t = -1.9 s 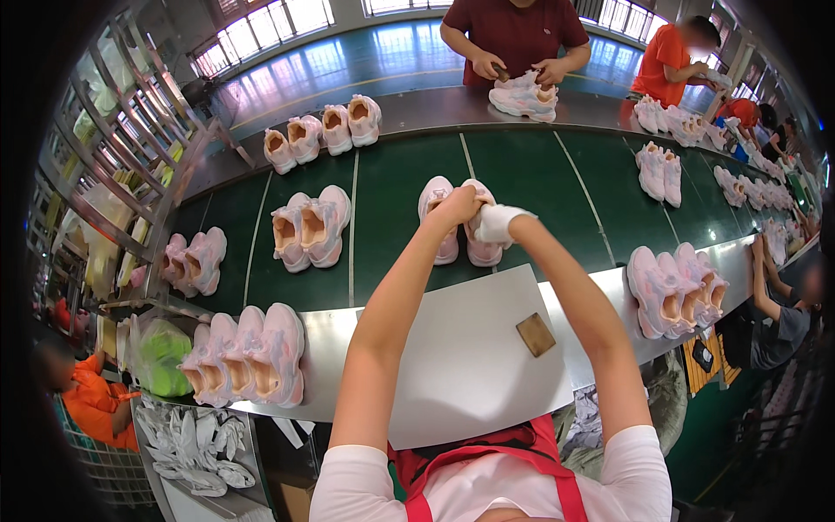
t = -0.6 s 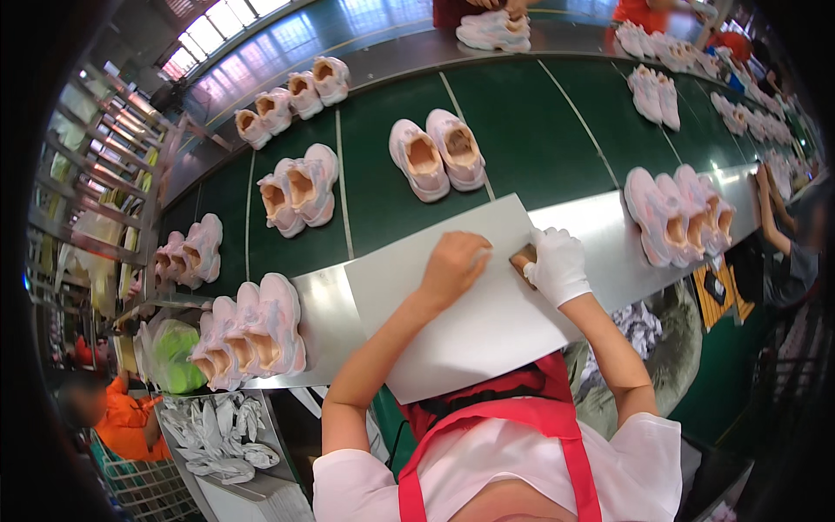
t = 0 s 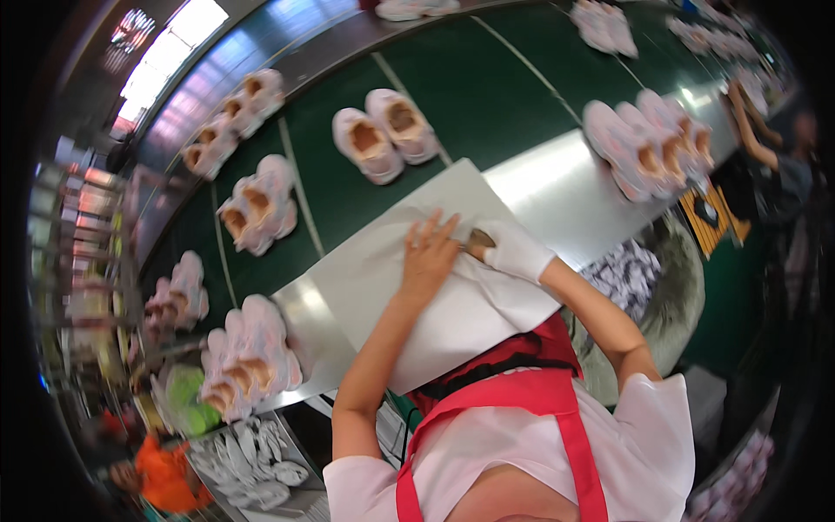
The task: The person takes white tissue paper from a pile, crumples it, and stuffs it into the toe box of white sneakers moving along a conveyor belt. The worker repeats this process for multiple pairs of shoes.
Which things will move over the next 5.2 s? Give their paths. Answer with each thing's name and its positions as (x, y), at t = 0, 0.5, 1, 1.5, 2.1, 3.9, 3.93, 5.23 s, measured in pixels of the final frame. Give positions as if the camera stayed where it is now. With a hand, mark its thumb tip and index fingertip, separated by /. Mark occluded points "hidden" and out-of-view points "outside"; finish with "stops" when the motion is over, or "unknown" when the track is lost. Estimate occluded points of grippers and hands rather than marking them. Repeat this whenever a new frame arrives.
white tissue sheet: (437, 287) (459, 313) (437, 318) (513, 358) (423, 368) (426, 330) (422, 331) (436, 343)
crumpled lavender-white paper: hidden hidden (602, 280) (631, 278) (440, 243) hidden hidden hidden
left hand: (450, 245)/(452, 240) (428, 260)/(429, 263) (413, 265)/(415, 267) (475, 290)/(478, 244) (395, 263)/(390, 262) (412, 271)/(402, 286) (409, 272)/(399, 287) (415, 267)/(420, 265)
right hand: (476, 245)/(476, 237) (583, 255)/(575, 256) (590, 254)/(584, 262) (653, 279)/(650, 264) (511, 221)/(503, 214) (560, 296)/(562, 293) (551, 296)/(553, 294) (638, 305)/(635, 304)

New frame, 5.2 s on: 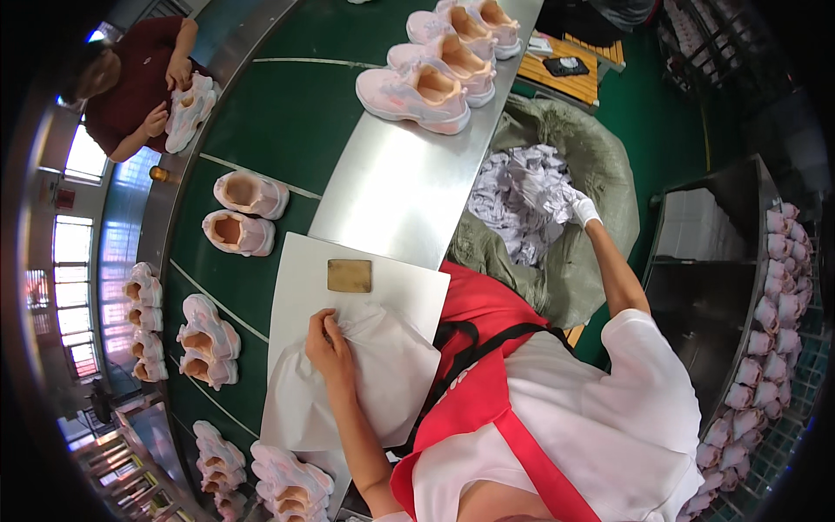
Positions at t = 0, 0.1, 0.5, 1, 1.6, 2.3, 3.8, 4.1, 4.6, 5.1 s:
white tissue sheet: (365, 376) (368, 376) (356, 379) (371, 402) (350, 401) (372, 390) (312, 408) (313, 437) (310, 370) (315, 334)
crumpled lavender-white paper: hidden hidden (452, 360) (406, 374) (343, 336) hidden hidden hidden hidden hidden
crumpled lavender-white paper: (541, 198) (539, 191) (471, 240) (289, 311) (247, 350) (263, 320) (248, 366) hidden hidden hidden
left hand: (329, 319)/(333, 313) (331, 318)/(334, 312) (419, 325)/(390, 280) (297, 337)/(312, 342) (273, 365)/(280, 356) (295, 354)/(299, 346) (229, 387)/(232, 388) (237, 404)/(240, 390) (338, 385)/(236, 373) (344, 371)/(294, 362)
right hand: (567, 187)/(564, 188) (569, 181)/(560, 184) (488, 218)/(475, 212) (525, 198)/(528, 180) (314, 311)/(300, 304) (307, 305)/(297, 290) (258, 276)/(238, 251) (313, 447)/(232, 387) (292, 383)/(266, 344) (275, 345)/(260, 315)

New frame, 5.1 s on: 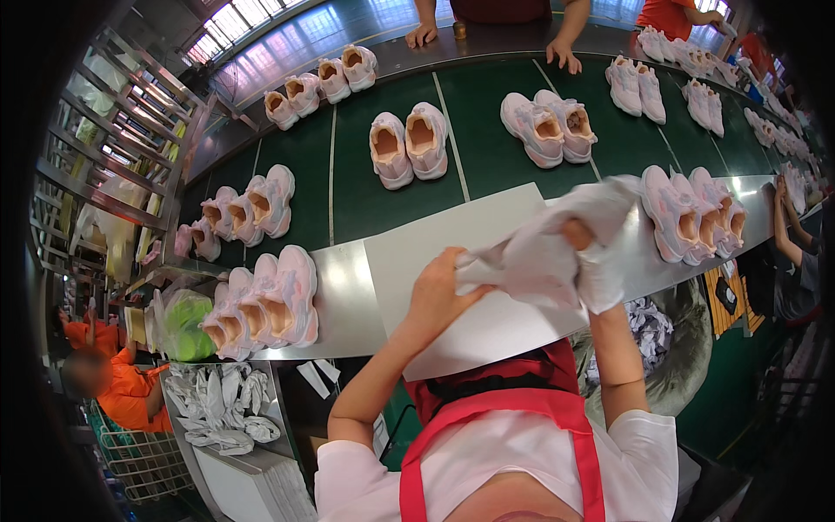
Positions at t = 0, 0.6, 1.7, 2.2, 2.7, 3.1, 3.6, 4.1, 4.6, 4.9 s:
brown rubber block: (541, 247) (541, 247) (541, 247) (541, 247) (541, 247) (541, 247) (541, 247) (525, 243) (532, 236) (518, 256)
white tissue sheet: (541, 251) (490, 283) (492, 198) (559, 156) (555, 134) hidden hidden hidden hidden hidden
white tissue sheet: hidden hidden hidden (472, 288) (472, 288) (472, 288) (472, 288) (472, 288) (472, 288) (454, 291)
white and pink sneaker: (531, 129) (531, 129) (531, 129) (543, 113) (539, 145) (540, 144) (542, 137) (547, 128) stops
white and pink sneaker: (390, 150) (390, 150) (390, 150) (390, 150) (390, 150) (390, 150) (390, 150) (410, 129) (385, 164) (385, 164)
white and pink sneaker: (427, 140) (427, 140) (427, 140) (427, 140) (427, 140) (427, 140) (427, 140) (451, 127) (421, 153) (421, 153)
left hand: (489, 290)/(462, 243) (488, 246)/(500, 236) (503, 164)/(520, 180) (527, 114)/(521, 109) (545, 114)/(534, 113) (547, 117)/(538, 113) (552, 115)/(550, 110) (455, 160)/(443, 152) (490, 267)/(497, 253) (488, 266)/(496, 256)
right hand: (556, 225)/(557, 200) (490, 314)/(488, 293) (480, 243)/(487, 193) (564, 187)/(577, 175) (563, 147)/(568, 136) (540, 144)/(546, 137) (558, 127)/(561, 117) (523, 260)/(536, 227) (534, 242)/(540, 227) (520, 258)/(519, 251)

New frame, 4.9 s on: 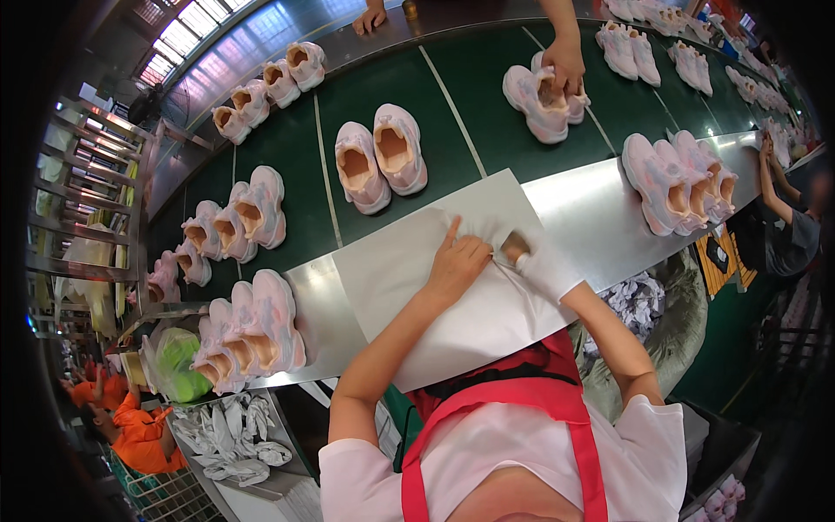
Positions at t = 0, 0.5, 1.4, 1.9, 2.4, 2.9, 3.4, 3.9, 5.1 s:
brown rubber block: (515, 247) (523, 228) (522, 239) (520, 247) (520, 247) (520, 247) (520, 247) (520, 247) (521, 232)
white tissue sheet: (450, 287) (457, 300) (516, 258) (467, 278) (439, 250) (428, 254) (438, 163) (432, 137) hidden
white and pink sneaker: (399, 149) (399, 149) (399, 149) (399, 149) (399, 149) (399, 149) (407, 138) (433, 147) (443, 140)
left hand: (483, 257)/(491, 246) (473, 253)/(477, 250) (454, 291)/(390, 228) (476, 262)/(473, 235) (439, 237)/(414, 226) (410, 226)/(400, 224) (403, 114)/(402, 108) (431, 110)/(426, 110) (483, 267)/(485, 261)
right hand: (516, 247)/(514, 238) (520, 233)/(525, 211) (515, 249)/(516, 203) (463, 325)/(457, 296) (445, 295)/(464, 215) (431, 302)/(426, 249) (459, 187)/(464, 171) (437, 159)/(441, 151) (515, 238)/(527, 216)

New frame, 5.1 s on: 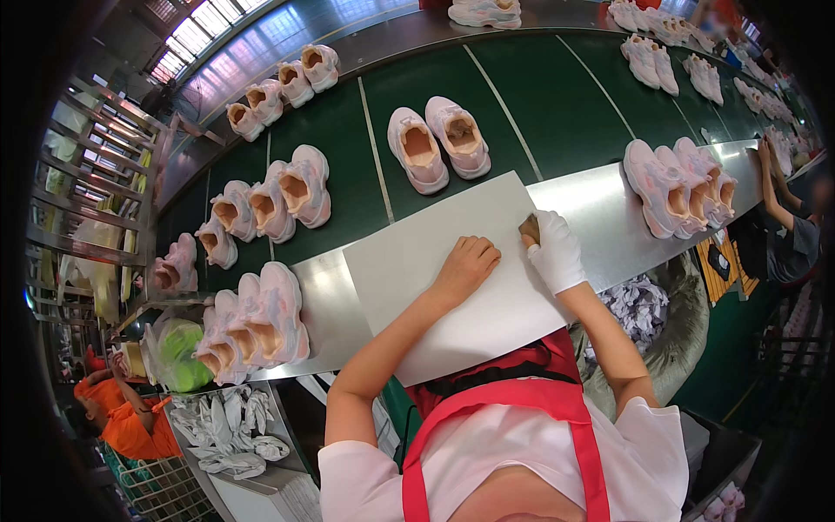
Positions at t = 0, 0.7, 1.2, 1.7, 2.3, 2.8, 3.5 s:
brown rubber block: (530, 230) (511, 251) (524, 244) stops
white tissue sheet: (454, 287) (460, 291) (435, 309) (483, 311) (452, 341) (463, 278) (427, 255)
left hand: (492, 264)/(494, 258) (492, 259)/(492, 250) (444, 257)/(441, 242) (488, 271)/(424, 207) (417, 277)/(495, 252) (433, 264)/(450, 240) (410, 197)/(422, 219)
right hand: (524, 237)/(536, 216) (512, 261)/(511, 250) (511, 281)/(551, 199) (476, 292)/(469, 245) (472, 378)/(459, 378) (461, 300)/(463, 252) (433, 284)/(434, 222)

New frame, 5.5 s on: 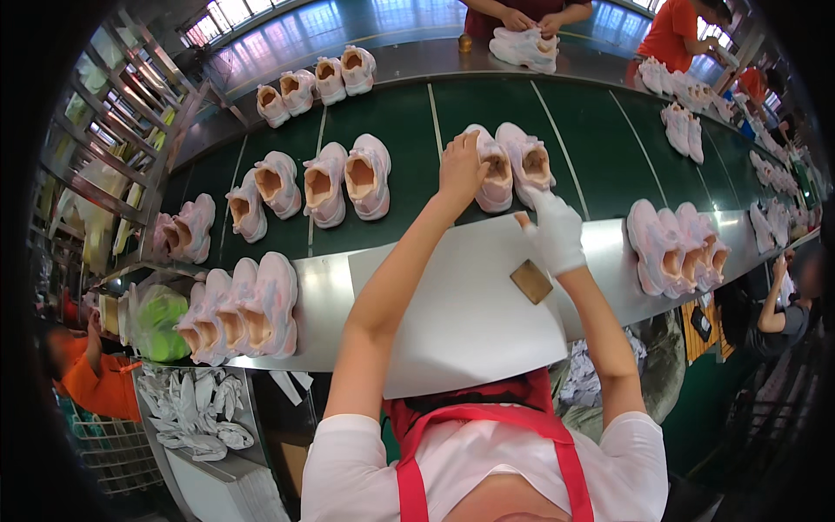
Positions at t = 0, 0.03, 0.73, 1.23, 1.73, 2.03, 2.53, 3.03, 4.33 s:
white tissue sheet: (463, 313) (463, 313) (450, 309) (454, 315) (448, 324) (419, 307) (458, 339) (441, 346) (421, 266)
left hand: (487, 167)/(480, 149) (490, 172)/(483, 153) (490, 287)/(494, 280) (488, 287)/(491, 281) (489, 286)/(488, 283) (457, 277)/(459, 259) (468, 272)/(439, 216) (405, 269)/(476, 273) (421, 227)/(430, 225)
right hand: (516, 212)/(523, 188) (523, 232)/(535, 208) (511, 290)/(514, 283) (525, 275)/(528, 264) (522, 273)/(526, 264) (511, 332)/(562, 249) (470, 309)/(467, 264) (465, 395)/(436, 393) (417, 307)/(417, 261)

